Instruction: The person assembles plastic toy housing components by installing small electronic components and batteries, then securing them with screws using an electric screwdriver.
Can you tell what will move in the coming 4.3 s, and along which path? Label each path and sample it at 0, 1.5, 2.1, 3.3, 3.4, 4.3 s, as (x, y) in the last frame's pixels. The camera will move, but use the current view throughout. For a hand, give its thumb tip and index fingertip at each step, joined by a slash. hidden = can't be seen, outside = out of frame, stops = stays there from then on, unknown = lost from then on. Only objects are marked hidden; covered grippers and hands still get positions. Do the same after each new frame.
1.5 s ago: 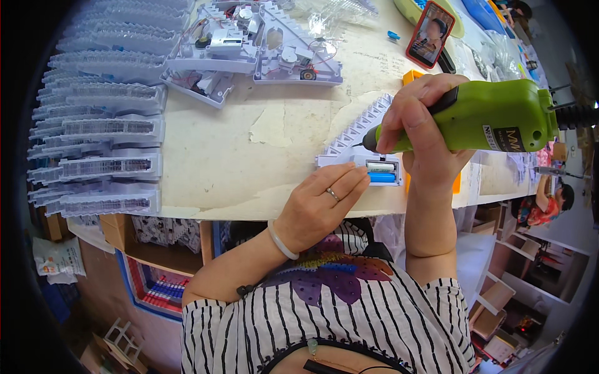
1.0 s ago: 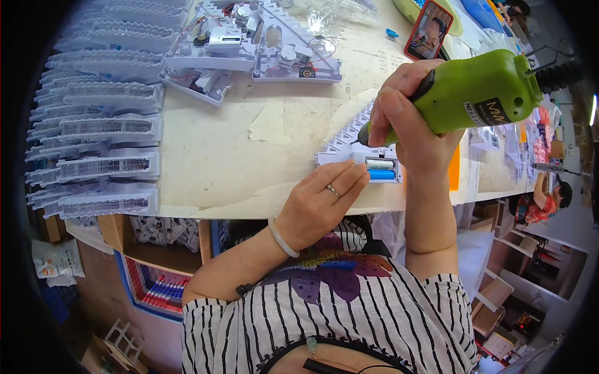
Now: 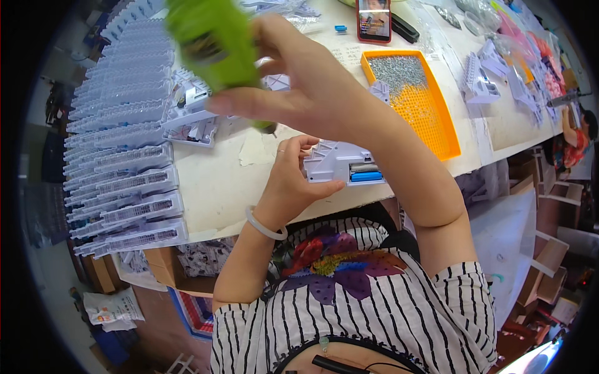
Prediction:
green electric screwdriver: (220, 51) (152, 114) stops
assembled toy staircase housing: (339, 161) (364, 145) (354, 141) (337, 110) (332, 103) (326, 88)
blue battery: (366, 176) (375, 187) (369, 179) hidden hidden (340, 106)
white battery: (364, 167) (375, 179) (369, 171) hidden hidden hidden
left hand: (336, 181)/(311, 138) (342, 198)/(315, 144) (338, 193)/(300, 131) (340, 156)/(297, 114) (337, 145)/(290, 105) (330, 126)/(284, 90)
right hand: (214, 113)/(229, 57) (408, 183)/(367, 151) (403, 170)/(372, 139) (345, 143)/(370, 102) (344, 133)/(365, 94) (336, 121)/(349, 104)

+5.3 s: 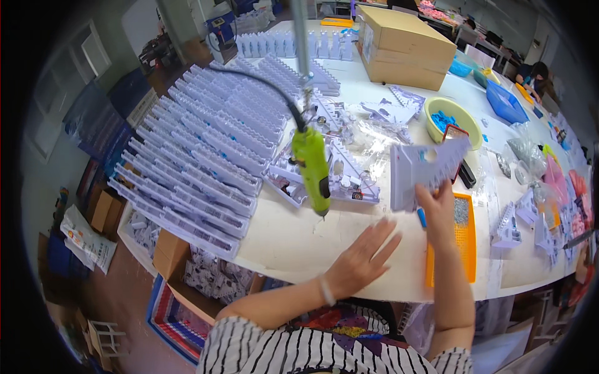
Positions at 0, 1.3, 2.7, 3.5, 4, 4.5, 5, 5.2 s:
assembled toy staircase housing: (423, 170) (310, 78) hidden hidden hidden hidden (320, 77) (320, 77)
white battery: hidden (383, 228) (383, 228) (404, 224) (417, 222) stops
housing half with speaker and wires: (351, 178) (351, 178) (351, 178) (355, 182) (385, 262) (378, 265) (383, 262) (383, 262)
plain staircase housing half: (391, 112) (391, 112) (391, 112) (391, 112) (391, 112) (391, 112) (391, 112) (375, 110)
white motor gearbox module: hidden hidden hidden (352, 195) (382, 256) (382, 254) (388, 250) (388, 250)
left hand: (388, 264)/(399, 239) (316, 302)/(317, 283) (372, 285)/(386, 266) (363, 225)/(367, 219) (347, 257)/(353, 252) (364, 238)/(368, 236) (367, 235)/(371, 227) (357, 229)/(366, 225)
right hand: (418, 186)/(428, 170) (328, 97)/(328, 88) (410, 243)/(421, 234) (405, 232)/(405, 223) (415, 245)/(415, 235) (411, 247)/(416, 236) (397, 116)/(399, 112) (377, 118)/(378, 115)

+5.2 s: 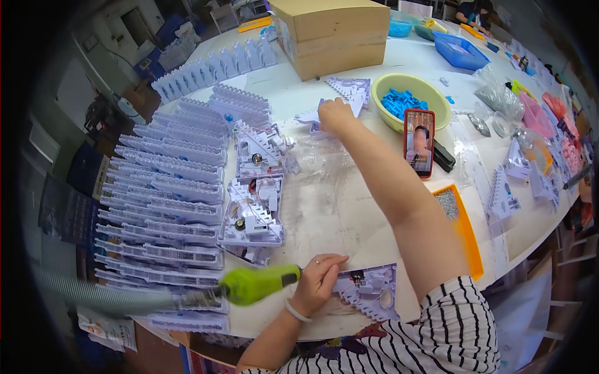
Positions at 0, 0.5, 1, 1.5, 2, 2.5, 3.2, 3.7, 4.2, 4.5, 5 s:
housing half with speaker and wires: (372, 290) (372, 290) (372, 290) (372, 290) (380, 302) (375, 301) stops
plain staircase housing half: (316, 116) (342, 90) (369, 225) (367, 241) (368, 236) (368, 236) (368, 236) (368, 236) (368, 236) (367, 240) (372, 238)
white motor gearbox module: (373, 280) (373, 280) (373, 280) (373, 280) (376, 288) (385, 278) (357, 267) stops
left hand: (336, 268)/(344, 259) (323, 262)/(332, 254) (336, 259)/(334, 240) (347, 276)/(356, 267) (351, 278)/(359, 273) (375, 299)/(378, 276) (341, 283)/(346, 266) (346, 277)/(351, 264) (345, 279)/(352, 265) (347, 277)/(332, 250) (359, 279)/(343, 253)
right hand: (322, 123)/(322, 118) (355, 87)/(354, 87) (390, 209)/(380, 214) (391, 269)/(394, 248) (381, 293)/(382, 277) (392, 277)/(394, 256) (370, 278)/(364, 252) (372, 276)/(362, 254) (368, 274)/(361, 258) (367, 276)/(362, 260) (370, 279)/(365, 261)

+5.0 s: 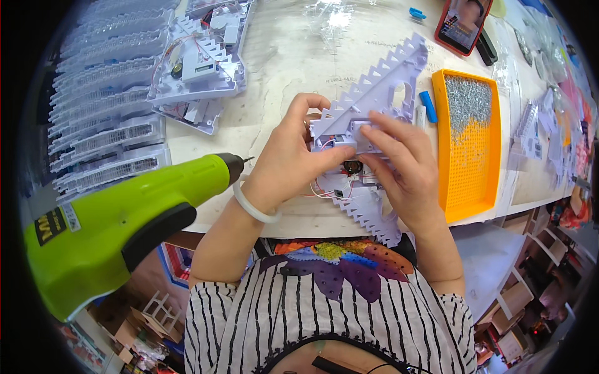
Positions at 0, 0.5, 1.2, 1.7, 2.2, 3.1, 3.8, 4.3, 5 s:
green electric screwdriver: (126, 224) (126, 224) (126, 224) (126, 224) (126, 224) (89, 194) (580, 213) (547, 183) (542, 183)
plain staircase housing half: (376, 101) (393, 105) (381, 138) (383, 134) (376, 96) (351, 104) (352, 109) (360, 110) hidden
white motor gearbox module: (354, 136) (358, 140) (351, 147) (348, 144) (356, 131) hidden (333, 126) (339, 128) hidden
left hand: (349, 158)/(331, 114) (346, 155)/(333, 105) (335, 160)/(340, 127) (339, 158)/(336, 123) (354, 150)/(348, 116) (312, 144)/(306, 109) (326, 139)/(312, 99) (330, 146)/(329, 136) unknown
right hand: (366, 161)/(365, 133) (359, 156)/(399, 109) (361, 161)/(384, 127) (359, 156)/(382, 121) (367, 140)/(388, 110) (143, 245)/(110, 144) (547, 183)/(568, 149) (520, 142)/(530, 137) (518, 144)/(524, 144)

